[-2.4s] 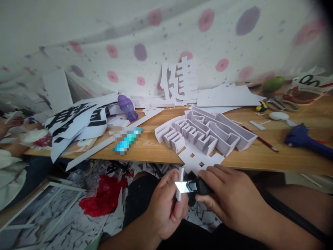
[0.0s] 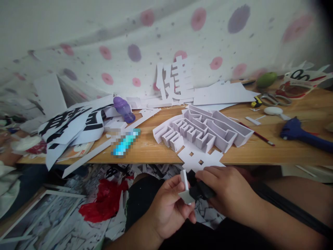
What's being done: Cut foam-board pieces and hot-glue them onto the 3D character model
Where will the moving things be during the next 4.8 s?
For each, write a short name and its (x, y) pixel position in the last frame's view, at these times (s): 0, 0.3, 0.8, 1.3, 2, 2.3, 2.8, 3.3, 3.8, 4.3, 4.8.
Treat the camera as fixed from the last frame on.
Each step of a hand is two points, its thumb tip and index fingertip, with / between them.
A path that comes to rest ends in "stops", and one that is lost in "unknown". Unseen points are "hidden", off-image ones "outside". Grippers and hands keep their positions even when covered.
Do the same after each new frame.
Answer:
small white foam-board piece: (186, 186) (186, 188) (189, 197) (190, 204) (176, 216) (175, 207) (177, 206) (179, 210) (181, 207) (183, 193) (182, 188)
black utility knife: (203, 189) (202, 191) (203, 187) (202, 184) (192, 181) (189, 192) (190, 191) (193, 182) (193, 187) (196, 177) (187, 180)
left hand: (183, 182)/(186, 190) (183, 182)/(187, 191) (184, 190)/(190, 201) (183, 196)/(192, 211) (171, 207)/(178, 225) (169, 200)/(177, 215) (171, 198)/(178, 207) (174, 202)/(180, 218) (182, 206)/(181, 210) (185, 196)/(185, 184) (184, 192)/(183, 197)
right hand: (209, 189)/(198, 183) (210, 187)/(199, 182) (213, 185)/(199, 178) (209, 184)/(197, 176) (198, 181)/(188, 176) (199, 189)/(187, 185) (200, 186)/(190, 183) (202, 182)/(192, 177) (202, 188)/(195, 195) (197, 186)/(188, 173) (186, 193)/(184, 191)

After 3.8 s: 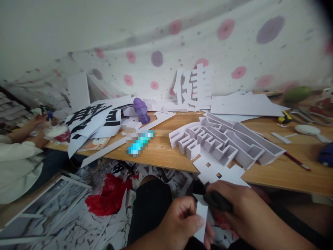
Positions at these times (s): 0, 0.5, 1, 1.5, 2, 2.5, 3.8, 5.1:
small white foam-board piece: (201, 221) (202, 205) (201, 200) (167, 183) (160, 185) hidden hidden hidden
black utility knife: (217, 201) (220, 190) (210, 192) (168, 158) (166, 148) stops
left hand: (203, 220)/(200, 223) (206, 209)/(204, 196) (205, 205)/(202, 210) (165, 180)/(166, 188) (160, 184)/(157, 194) (188, 172)/(192, 170) (192, 153)/(199, 146) (195, 154)/(200, 144)
right hand: (224, 204)/(217, 210) (218, 200)/(207, 184) (205, 205)/(203, 203) (174, 165)/(169, 151) (161, 171)/(161, 173) (206, 155)/(205, 158) (206, 146)/(210, 151) (207, 146)/(209, 151)

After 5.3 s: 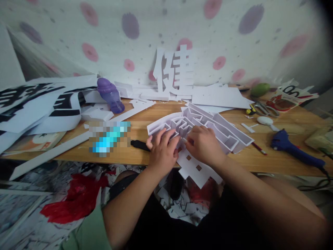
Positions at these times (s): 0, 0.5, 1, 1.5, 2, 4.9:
left hand: (174, 149)/(180, 138) (174, 148)/(180, 139) (174, 149)/(181, 139) (174, 149)/(181, 139) (173, 150)/(180, 138) (132, 161)/(134, 152)

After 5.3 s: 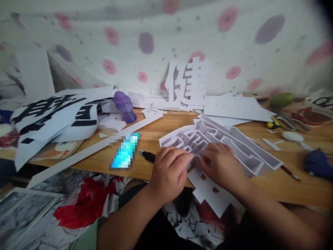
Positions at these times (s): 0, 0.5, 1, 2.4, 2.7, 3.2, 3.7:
small white foam-board piece: hidden hidden (205, 159) (218, 185) (217, 185) (219, 189) (220, 193)
blue hot glue gun: (318, 165) (318, 165) (321, 166) (297, 235) (297, 234) (304, 234) (317, 233)
left hand: (183, 164)/(195, 157) (199, 157)/(202, 160) (201, 159)/(200, 158) (214, 194)/(205, 207) (213, 196)/(205, 208) (215, 199)/(207, 210) (218, 202)/(209, 215)
right hand: (202, 158)/(205, 164) (227, 154)/(222, 151) (327, 169)/(330, 167) (269, 238)/(276, 243) (269, 240)/(281, 248) (271, 234)/(289, 246) (280, 230)/(299, 245)

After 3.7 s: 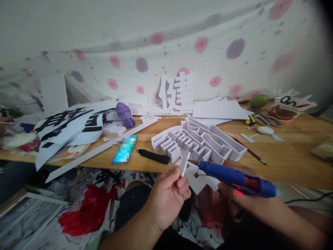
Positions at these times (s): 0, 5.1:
left hand: (181, 169)/(176, 179) (183, 148)/(185, 153)

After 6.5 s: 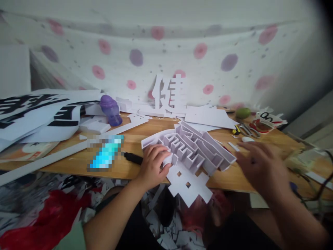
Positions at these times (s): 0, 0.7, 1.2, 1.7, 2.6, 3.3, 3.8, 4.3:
right hand: (238, 153)/(237, 146) (179, 157)/(177, 159) (178, 157)/(178, 163) stops

